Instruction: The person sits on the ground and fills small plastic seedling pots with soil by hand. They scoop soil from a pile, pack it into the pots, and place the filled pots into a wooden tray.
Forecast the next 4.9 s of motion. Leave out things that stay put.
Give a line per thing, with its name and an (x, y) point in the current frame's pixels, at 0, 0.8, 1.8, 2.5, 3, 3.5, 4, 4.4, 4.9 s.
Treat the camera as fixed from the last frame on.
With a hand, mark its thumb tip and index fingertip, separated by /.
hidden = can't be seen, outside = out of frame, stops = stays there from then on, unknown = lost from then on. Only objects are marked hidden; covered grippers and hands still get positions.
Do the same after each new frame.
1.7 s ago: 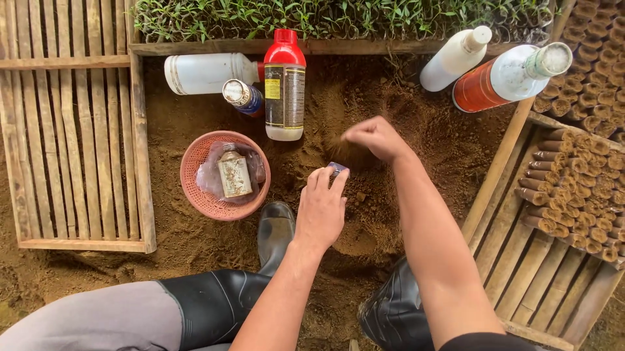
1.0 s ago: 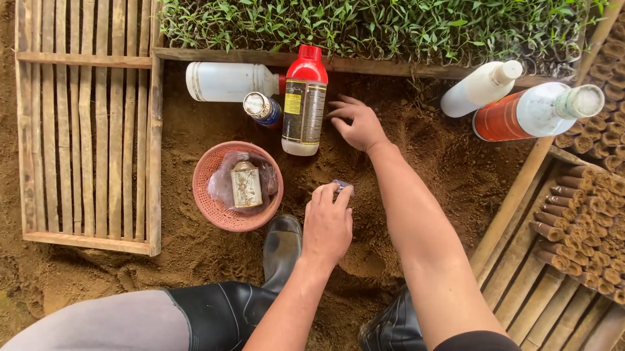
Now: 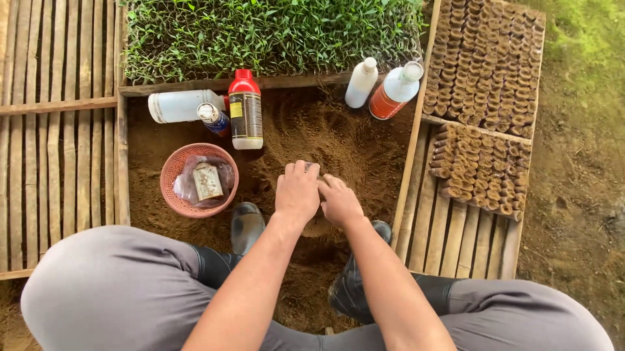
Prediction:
small plastic seedling pot: (310, 168) (306, 185) (304, 188) (313, 194) (309, 185) (310, 191) (313, 191) (309, 189) (309, 187)
left hand: (314, 185)/(316, 170) (310, 206)/(312, 187) (298, 206)/(310, 191) (313, 194)/(313, 196) (307, 200)/(315, 191) (306, 203)/(314, 198) (308, 202)/(317, 199) (306, 204)/(315, 195) (306, 204)/(312, 197)
right hand: (323, 205)/(316, 183) (325, 203)/(325, 190) (324, 207)/(323, 194) (337, 184)/(332, 186) (323, 192)/(322, 180) (327, 191)/(325, 186) (318, 195)/(308, 186) (326, 187)/(320, 173) (327, 195)/(317, 188)

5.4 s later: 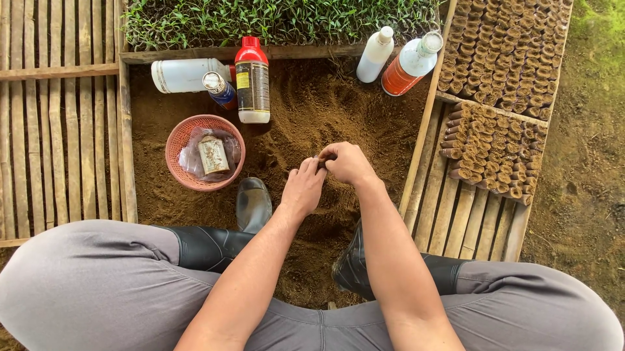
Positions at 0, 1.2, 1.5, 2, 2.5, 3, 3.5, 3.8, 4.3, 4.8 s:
left hand: (316, 178)/(325, 173) (296, 146)/(325, 154) (304, 145)/(332, 155) (309, 144)/(335, 151) (296, 141)/(326, 148) (300, 142)/(328, 148) (300, 141)/(328, 147) (302, 140)/(332, 146) (300, 139)/(329, 145) (325, 167)/(322, 146)
right hand: (329, 164)/(318, 158) (314, 168)/(316, 162) (321, 165)/(326, 162) (329, 159)/(328, 156) (325, 158)/(323, 156) (323, 161)/(320, 160) (326, 162)/(320, 156) (325, 161)/(323, 158) (326, 153)/(320, 155) (338, 140)/(333, 147)

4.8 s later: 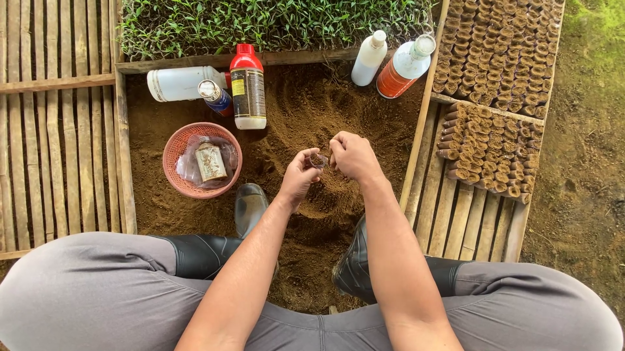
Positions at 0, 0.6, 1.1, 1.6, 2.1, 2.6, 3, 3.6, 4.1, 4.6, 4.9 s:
left hand: (321, 171)/(318, 150) (321, 174)/(320, 160) (321, 171)/(323, 161) (331, 184)/(330, 169) (331, 180)/(331, 162) (331, 177)/(331, 158) (311, 165)/(320, 155) (309, 171)/(317, 156) (295, 150)/(316, 156) (299, 150)/(323, 159) (301, 150)/(325, 160)
right hand: (332, 144)/(328, 151) (314, 163)/(326, 153) (319, 167)/(325, 163) (319, 172)/(324, 168) (319, 172)/(329, 165) (320, 167)/(328, 162) (329, 165)/(324, 158) (321, 176)/(322, 169) (319, 163)/(312, 155) (319, 166)/(309, 164) (320, 168)/(311, 169)

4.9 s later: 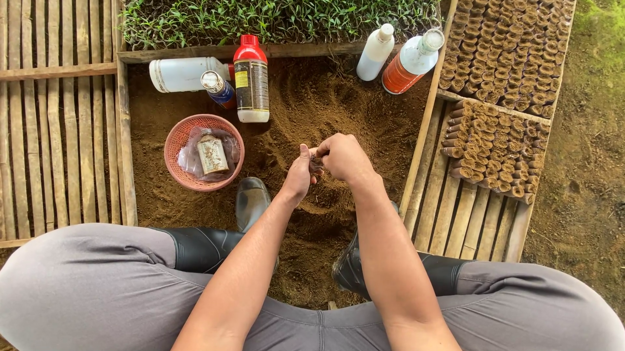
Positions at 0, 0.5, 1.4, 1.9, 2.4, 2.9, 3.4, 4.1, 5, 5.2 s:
small plastic seedling pot: (315, 164) (318, 163) (319, 163) (319, 167) (320, 167) (319, 165) (317, 164) (309, 158) (273, 145) (248, 151)
left hand: (304, 144)/(328, 155) (306, 144)/(329, 151) (312, 147)/(329, 145) (332, 171)/(334, 159) (336, 172)/(336, 158) (335, 170)/(335, 160) (334, 168)/(334, 157) (311, 154)/(319, 147) (270, 136)/(279, 131) (234, 138)/(252, 137)
right hand: (323, 163)/(314, 164) (324, 162)/(323, 155) (323, 160)/(329, 152) (326, 160)/(326, 159) (319, 165)/(326, 154) (315, 168)/(324, 156) (314, 149)/(322, 148) (319, 178)/(319, 171) (292, 182)/(277, 170) (288, 177)/(285, 176)

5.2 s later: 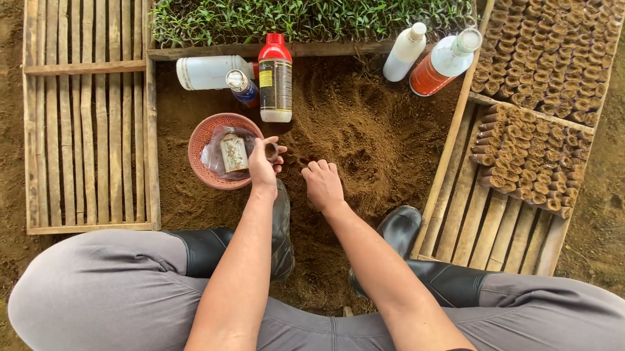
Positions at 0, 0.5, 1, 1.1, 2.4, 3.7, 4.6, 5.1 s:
small plastic seedling pot: (271, 152) (247, 175) (254, 170) (259, 169) (357, 168) (344, 172) (341, 170) (338, 167)
left hand: (259, 138)/(276, 138) (224, 166)/(252, 162) (224, 162)/(260, 155) (230, 160)/(267, 154) (348, 148)/(365, 154) (336, 154)/(353, 158) (321, 150)/(351, 154) (317, 148)/(347, 152)
right hand: (310, 178)/(307, 177) (281, 182)/(264, 175) (283, 187)/(281, 187) (285, 178)/(284, 179) (369, 173)/(373, 184) (365, 170)/(367, 177) (362, 173)/(355, 171) (357, 173)/(356, 179)

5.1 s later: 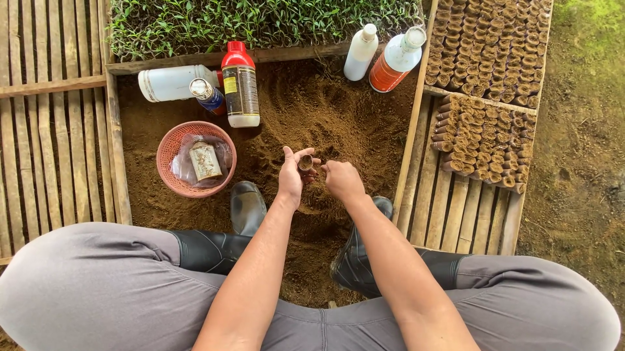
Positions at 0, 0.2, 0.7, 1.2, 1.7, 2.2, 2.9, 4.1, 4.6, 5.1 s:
left hand: (283, 147)/(314, 149) (284, 147)/(314, 150) (285, 148)/(314, 152) (288, 149)/(318, 153) (292, 150)/(318, 154) (296, 148)/(324, 156) (313, 167)/(321, 155) (321, 174)/(320, 160) (325, 170)/(327, 157) (329, 175)/(330, 159)
right hand: (325, 168)/(326, 175) (311, 198)/(314, 176) (324, 166)/(323, 168) (318, 163)/(309, 159) (315, 164)/(305, 165) (311, 170)/(322, 155) (323, 174)/(317, 169) (319, 159)/(312, 158) (308, 169)/(310, 157) (312, 162)/(314, 148)

